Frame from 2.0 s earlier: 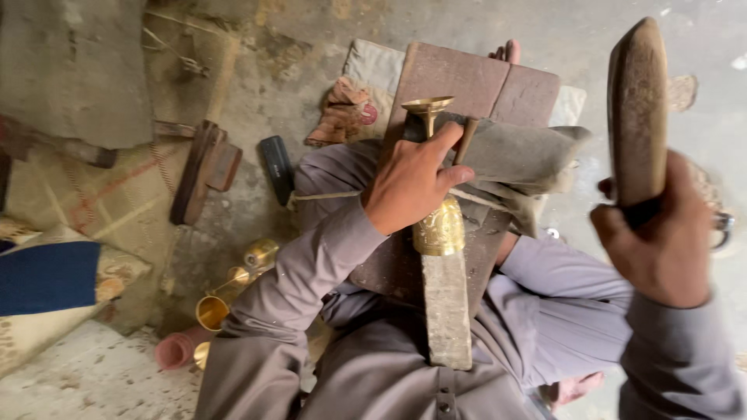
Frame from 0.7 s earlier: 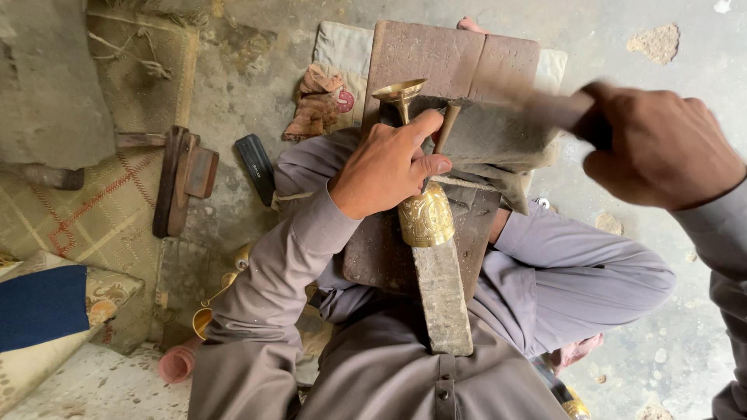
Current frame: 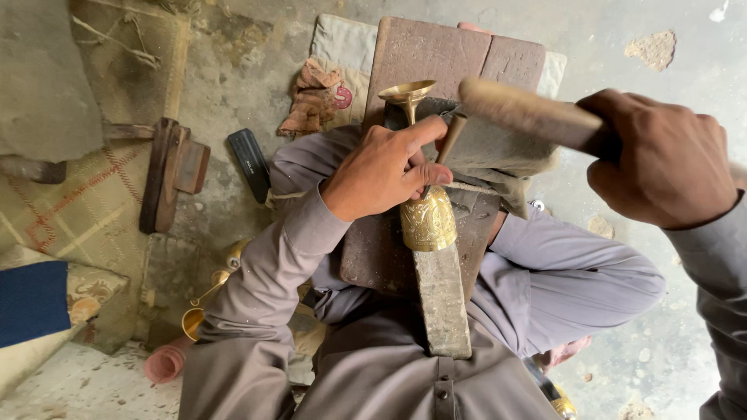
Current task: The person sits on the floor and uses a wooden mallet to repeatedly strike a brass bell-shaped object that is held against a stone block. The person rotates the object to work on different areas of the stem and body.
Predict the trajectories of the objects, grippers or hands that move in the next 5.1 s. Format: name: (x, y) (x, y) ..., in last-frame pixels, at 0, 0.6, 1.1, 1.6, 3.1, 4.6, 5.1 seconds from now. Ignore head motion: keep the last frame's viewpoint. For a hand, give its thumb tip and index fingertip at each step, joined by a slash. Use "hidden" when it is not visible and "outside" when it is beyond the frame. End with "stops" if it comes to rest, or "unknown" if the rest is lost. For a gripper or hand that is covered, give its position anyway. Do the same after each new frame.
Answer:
wooden mallet: (572, 126) (591, 103) (557, 125) (557, 126) (584, 411) stops
small metal chisel: (447, 145) (445, 144) (445, 148) (440, 149) (318, 255) (392, 202) (377, 168)
engraved brass goblet: (426, 205) (426, 205) (426, 205) (426, 205) (426, 205) (437, 195) (428, 167)
speckled stone block: (442, 300) (442, 300) (442, 300) (442, 300) (442, 300) (465, 339) (440, 291)
left hand: (455, 174)/(442, 142) (451, 173)/(444, 140) (445, 177)/(445, 140) (444, 179)/(441, 142) (339, 261)/(328, 243) (432, 217)/(397, 184) (411, 186)/(402, 171)
right hand: (611, 159)/(598, 117) (612, 148)/(619, 106) (625, 150)/(612, 106) (626, 154)/(614, 108) (519, 345)/(526, 343) (465, 368)/(534, 293) (483, 310)/(459, 252)

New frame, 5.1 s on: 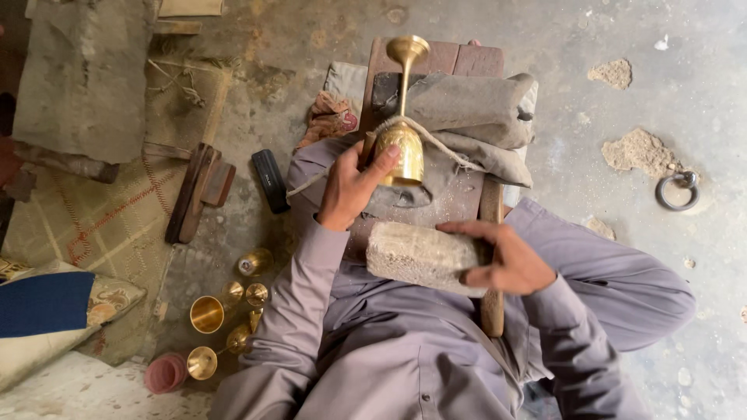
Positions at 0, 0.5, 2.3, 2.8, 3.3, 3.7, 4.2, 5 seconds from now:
wooden mallet: (493, 254) (493, 254) (493, 254) (493, 254) (493, 254) (486, 209) (570, 160) (603, 80)
small metal chisel: (366, 149) (388, 220) (396, 116) (391, 124) (386, 134) (382, 143) (446, 157) (451, 157)
engraved brass goblet: (400, 138) (418, 187) (431, 225) (421, 232) (414, 238) stops
speckled stone block: (427, 258) (429, 216) stops
grey cloth: (461, 114) (461, 114) (479, 102) (470, 107) (459, 114) stops
left hand: (390, 156)/(390, 158) (421, 225)/(403, 206) (413, 116)/(396, 116) unknown
right hand: (468, 277)/(445, 229) (453, 220)/(468, 177) (415, 268)/(476, 205) (436, 289)/(449, 254) (522, 239)/(518, 235) (470, 239)/(478, 227) (526, 247)/(555, 224) (546, 220)/(552, 184)

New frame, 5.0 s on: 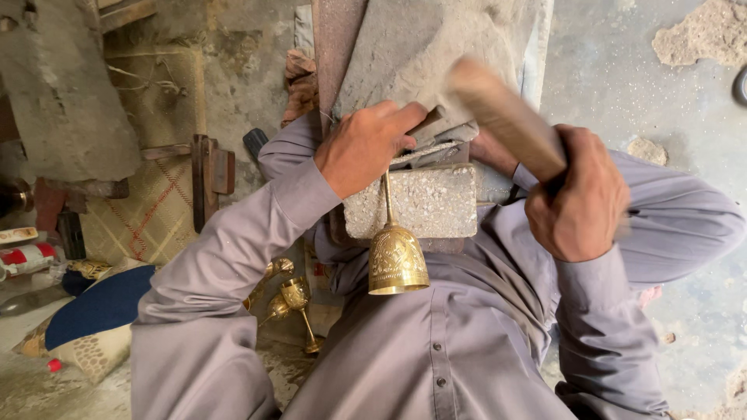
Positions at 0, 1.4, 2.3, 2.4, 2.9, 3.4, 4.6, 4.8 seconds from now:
wooden mallet: (528, 138) (516, 177) (351, 89) (372, 102) (420, 116) (476, 181) (390, 100) (336, 102)
small metal chisel: (425, 121) (402, 122) (364, 124) (369, 128) (402, 122) (399, 119) (402, 131) (382, 144)
left hand: (411, 139)/(415, 117) (407, 143)/(403, 104) (378, 133)/(363, 118) (382, 131)/(363, 127) (407, 135)/(402, 108) (411, 145)/(407, 111) (410, 150)/(401, 125) (396, 158)/(388, 143)
right hand: (552, 188)/(556, 143) (546, 221)/(569, 185) (494, 94)/(481, 62) (485, 100)/(485, 68) (554, 143)/(531, 100) (538, 220)/(556, 176) (537, 89)/(526, 77) (510, 92)/(493, 68)

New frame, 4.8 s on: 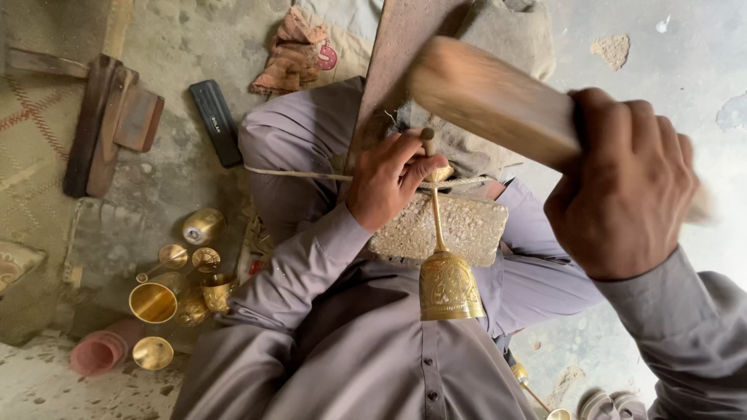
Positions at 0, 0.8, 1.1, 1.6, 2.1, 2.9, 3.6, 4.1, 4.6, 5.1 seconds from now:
wooden mallet: (537, 119) (600, 150) (568, 202) (510, 268) (489, 259) (562, 207) (589, 165) (558, 174) (558, 206) (536, 208)
small metal chisel: (428, 145) (469, 147) (474, 156) (420, 115) (439, 119) (482, 152) (447, 116) (477, 139) (491, 153) (489, 165)
engraved brass goblet: (444, 261) (444, 261) (444, 261) (444, 261) (432, 240) (430, 249) stops
left hand: (443, 163)/(431, 145) (455, 151)/(470, 141) (462, 159)/(470, 146) (427, 139)/(415, 119) (430, 143)/(432, 117) (454, 154)/(486, 141) (459, 138)/(441, 110) (464, 145)/(474, 127) (468, 152)/(490, 143) (471, 154)/(490, 156)
right hand: (591, 142)/(586, 117) (617, 200)/(612, 160) (605, 235)/(606, 196) (464, 319)/(498, 267) (459, 304)/(455, 265) (507, 230)/(541, 208) (609, 175)/(625, 135) (569, 213)/(580, 172) (525, 239)/(555, 213) (531, 245)/(560, 215)

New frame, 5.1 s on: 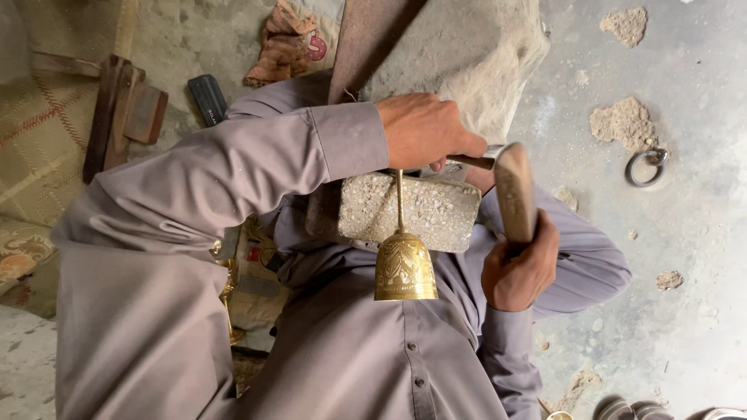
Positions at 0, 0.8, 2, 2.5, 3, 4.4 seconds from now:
wooden mallet: (517, 204) (506, 99) (551, 198) (630, 197) (546, 114) (599, 160)
small metal chisel: (467, 160) (404, 117) (450, 130) (467, 137) (419, 121) (410, 117)
left hand: (450, 149)/(469, 151) (418, 130)/(405, 114) (453, 148)/(454, 126) (450, 142)/(474, 122) (431, 137)/(423, 118) (422, 132)/(414, 114)
right hand: (513, 242)/(539, 211) (562, 108)/(555, 96) (541, 241)/(572, 205) (548, 224)/(605, 180) (570, 115)/(560, 88) (627, 205)/(634, 150)

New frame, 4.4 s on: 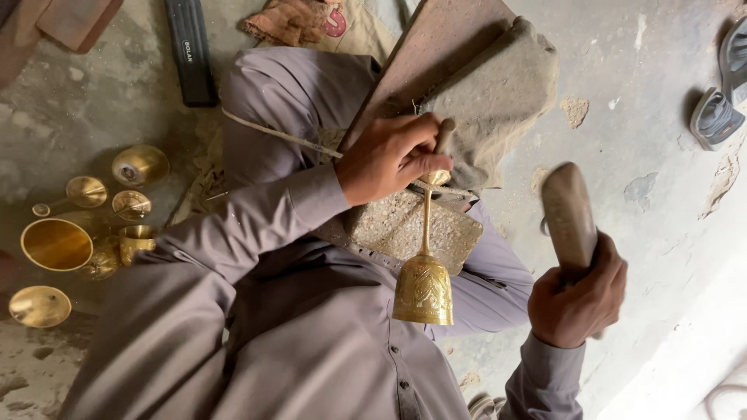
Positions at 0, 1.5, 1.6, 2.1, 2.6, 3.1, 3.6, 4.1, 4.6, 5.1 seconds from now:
wooden mallet: (572, 233) (553, 230) (589, 245) (578, 228) (576, 180) (512, 155) (511, 211) (467, 280) (449, 283) (566, 259)
small metal chisel: (442, 142) (469, 178) (473, 180) (443, 149) (445, 156) (416, 148) (388, 141) (365, 139) (452, 136) (487, 169)
engraved brass goblet: (425, 265) (425, 265) (425, 265) (425, 265) (425, 265) (425, 265) (425, 265) (414, 255) (406, 262) (399, 261)
left hand: (451, 162)/(446, 140) (457, 175)/(476, 164) (459, 175)/(478, 166) (447, 170)/(451, 145) (447, 171)/(457, 149) (418, 168)/(411, 152) (413, 149)/(401, 135) (394, 150)/(378, 141) (465, 158)/(461, 126) (469, 186)/(484, 159)
right hand: (580, 274)/(603, 236) (580, 248)/(603, 218) (575, 246)/(605, 226) (600, 255)/(618, 220) (604, 198)/(607, 165) (584, 162)/(586, 119) (529, 204)/(544, 197) (428, 318)/(451, 285) (420, 318)/(417, 288) (513, 278)/(545, 259)

